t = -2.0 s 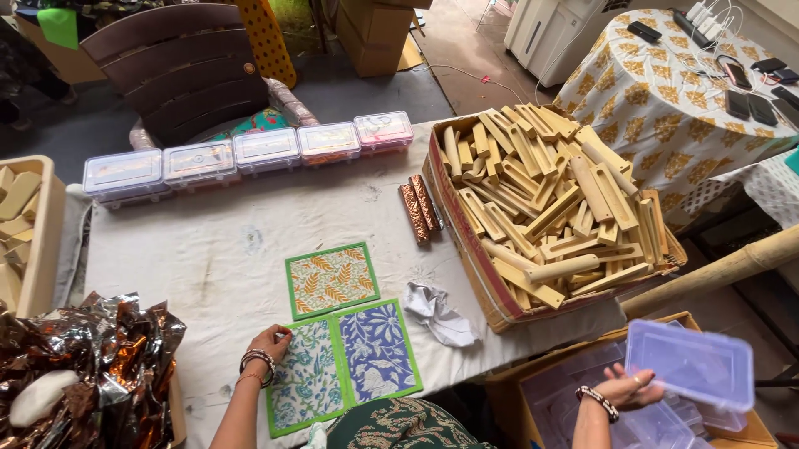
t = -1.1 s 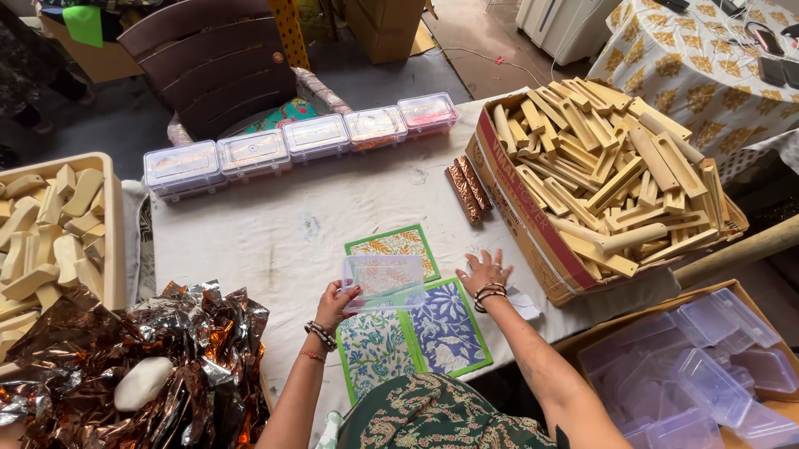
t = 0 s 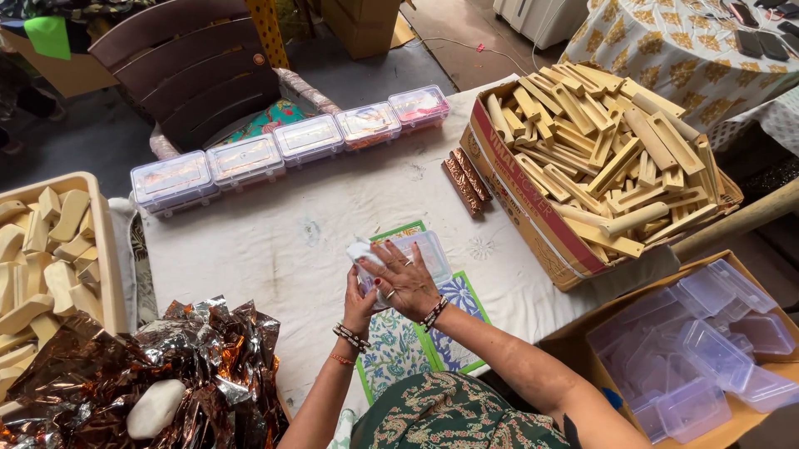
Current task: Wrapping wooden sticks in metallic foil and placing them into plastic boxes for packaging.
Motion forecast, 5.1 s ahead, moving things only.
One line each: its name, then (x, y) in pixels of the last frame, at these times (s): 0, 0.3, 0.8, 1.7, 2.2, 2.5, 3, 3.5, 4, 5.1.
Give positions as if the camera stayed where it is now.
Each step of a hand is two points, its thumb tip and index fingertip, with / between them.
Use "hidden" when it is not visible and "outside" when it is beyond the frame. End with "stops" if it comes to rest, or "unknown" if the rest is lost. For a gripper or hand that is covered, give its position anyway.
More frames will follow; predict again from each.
clear lilac plastic box with hinged lid: (406, 263) (383, 266) (362, 258) (396, 254) (395, 267) (394, 271) (399, 252) (388, 263) (379, 249) (393, 270)
white wiping cloth: (363, 252) (409, 225) (385, 263) (384, 239) (411, 230) (414, 229) (420, 229) (425, 228) (426, 257) (432, 232)
left hand: (381, 286)/(363, 260) (374, 288)/(349, 257) (347, 276)/(320, 257) (384, 286)/(363, 255) (390, 298)/(371, 260) (374, 296)/(363, 258) (362, 260)/(363, 249) (359, 266)/(358, 254) (349, 262)/(327, 249) (364, 261)/(363, 255)
right hand: (377, 281)/(364, 260) (411, 253)/(405, 226) (396, 271)/(391, 265) (390, 263)/(375, 238) (410, 230)/(405, 224) (426, 228)/(425, 228) (377, 272)/(370, 243) (427, 219)/(409, 220) (434, 234)/(418, 232) (419, 234)/(430, 230)

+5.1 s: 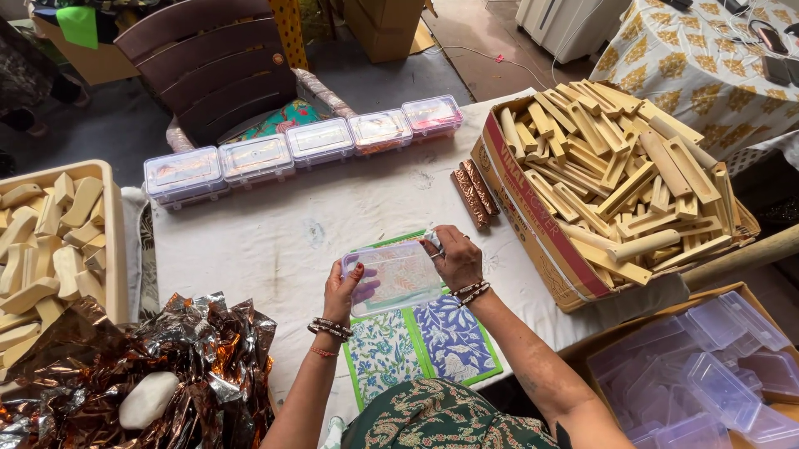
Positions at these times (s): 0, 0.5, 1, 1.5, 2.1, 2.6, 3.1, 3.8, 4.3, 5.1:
clear lilac plastic box with hinged lid: (392, 277) (390, 276) (378, 258) (399, 246) (393, 267) (371, 241) (383, 246) (388, 254) (389, 256) (385, 263)
white wiping cloth: (433, 242) (414, 244) (432, 264) (381, 269) (433, 238) (407, 284) (409, 300) (413, 306) (414, 308) hidden
left hand: (364, 266)/(363, 259) (364, 264)/(363, 260) (338, 255)/(332, 246) (361, 258)/(362, 248) (348, 261)/(359, 254) (331, 253)/(337, 242) (351, 263)/(348, 245) (366, 284)/(347, 245) (371, 273)/(345, 247) (369, 258)/(357, 244)
right hand: (420, 243)/(432, 240) (406, 247)/(405, 225) (434, 243)/(418, 242) (382, 287)/(380, 263) (429, 229)/(420, 229) (401, 274)/(396, 272) (402, 284)/(397, 282) (409, 282)/(407, 291) (403, 297)/(403, 301) (383, 234)/(387, 201)

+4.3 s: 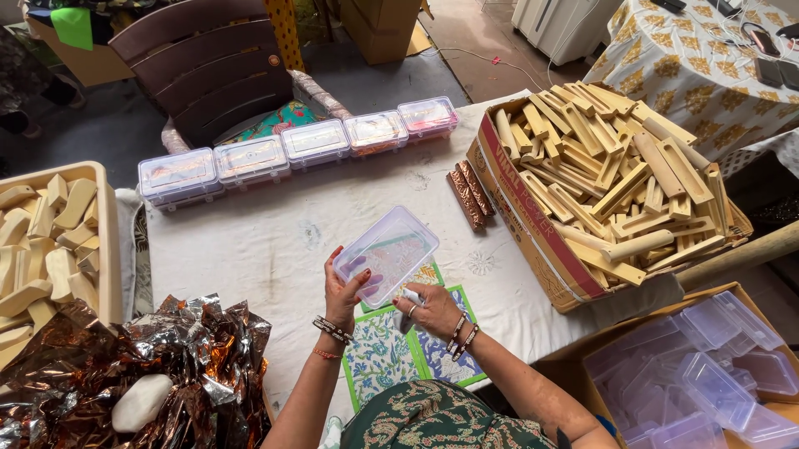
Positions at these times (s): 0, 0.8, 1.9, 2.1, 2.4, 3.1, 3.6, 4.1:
clear lilac plastic box with hinged lid: (385, 256) (380, 263) (380, 265) (374, 264) (386, 267) (378, 253) (387, 278) (394, 302)
white wiping cloth: (409, 308) hidden hidden hidden (448, 269) (405, 286) (433, 281) (399, 266)
left hand: (366, 273)/(341, 247) (365, 257)/(352, 244) (343, 260)/(348, 255) (322, 258)/(331, 252) (338, 255)/(344, 250) (338, 272)/(338, 262) (352, 255)/(337, 238) (377, 297)/(380, 277)
right hand: (399, 297)/(399, 301) (378, 234)/(382, 201) (386, 217)/(385, 204) (406, 221)/(392, 217) (422, 211)/(399, 211) (427, 239)/(393, 235) (401, 255)/(400, 256) (396, 276)/(415, 272)

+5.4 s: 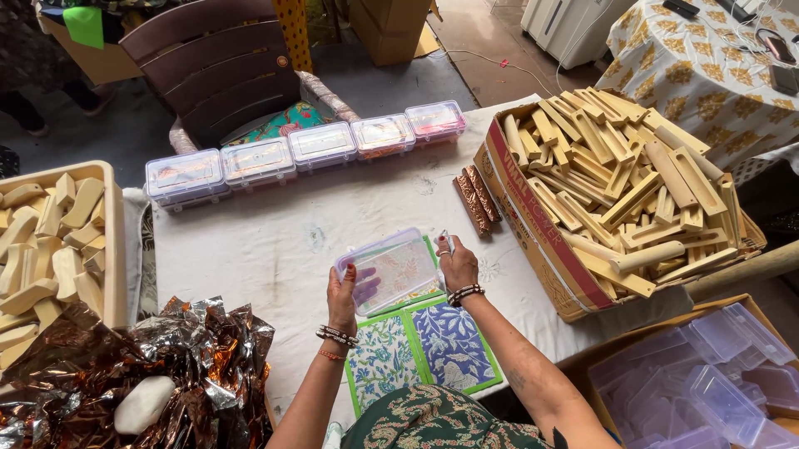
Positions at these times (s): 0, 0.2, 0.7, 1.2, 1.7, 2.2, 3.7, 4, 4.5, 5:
clear lilac plastic box with hinged lid: (387, 271) (389, 265) (401, 273) (394, 259) (398, 285) (387, 262) (403, 271) (386, 259) (373, 243) (373, 243)
white wiping cloth: (446, 243) (435, 252) (449, 240) (474, 299) (474, 299) (474, 299) (474, 299) (458, 274) (469, 278) (476, 295)
left hand: (354, 264)/(357, 259) (364, 263)/(359, 255) (372, 267)/(370, 261) (372, 269)/(359, 256) (385, 277)/(381, 250) (376, 270)/(348, 244) (365, 277)/(354, 251) (358, 265)/(350, 247) (350, 279)/(330, 266) (345, 290)/(336, 280)
right hand: (441, 235)/(441, 239) (430, 251)/(430, 237) (443, 232)/(446, 239) (418, 269)/(415, 262) (417, 263)/(414, 257) (435, 267)/(426, 262) (442, 246)/(433, 247) (444, 296)/(447, 277) (485, 281)/(479, 273) (480, 228)/(493, 213)

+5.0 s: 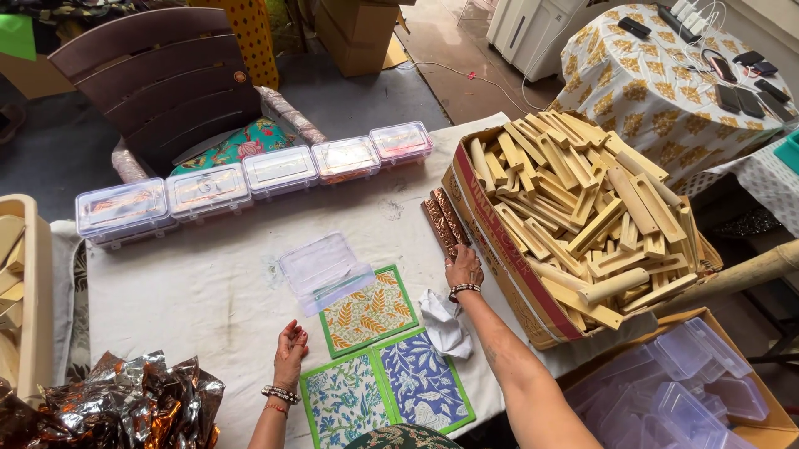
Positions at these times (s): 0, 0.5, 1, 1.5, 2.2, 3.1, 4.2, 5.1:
clear lilac plastic box with hinged lid: (332, 282) (332, 282) (332, 282) (332, 282) (332, 282) (332, 282) (357, 310) (347, 314)
folded copper foil piece: (438, 227) (441, 229) (430, 238) (437, 234) (426, 241) (367, 305) (368, 326) (355, 330)
left hand: (304, 333)/(295, 320) (308, 335)/(296, 320) (308, 335)/(295, 320) (308, 336)/(295, 320) (298, 327)/(289, 314) (331, 307)/(332, 298) (331, 350)/(321, 331) (320, 349)/(302, 322)
right hand: (446, 261)/(458, 246) (446, 256)/(465, 246) (439, 261)/(449, 257) (432, 265)/(452, 247) (446, 263)/(442, 262) (404, 307)/(394, 289) (395, 312)/(397, 314) (377, 316)/(379, 318)

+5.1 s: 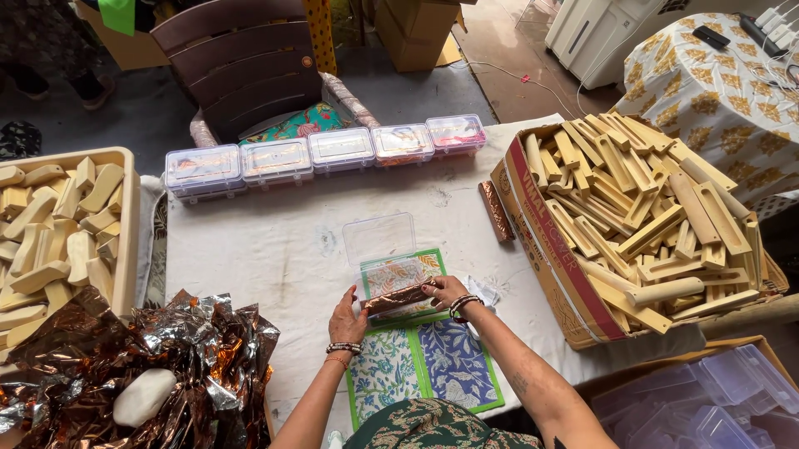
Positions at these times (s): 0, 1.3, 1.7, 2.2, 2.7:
folded copper foil piece: (496, 212) (496, 212) (496, 212) (495, 210) (453, 252)
left hand: (367, 310)/(353, 284) (345, 303)/(341, 295) (344, 302)/(341, 295) (341, 303)/(340, 296) (361, 282)/(353, 268)
right hand: (422, 288)/(423, 291) (457, 258)/(466, 261) (495, 227)/(511, 213) (495, 225)/(503, 217) (487, 258)/(471, 256)

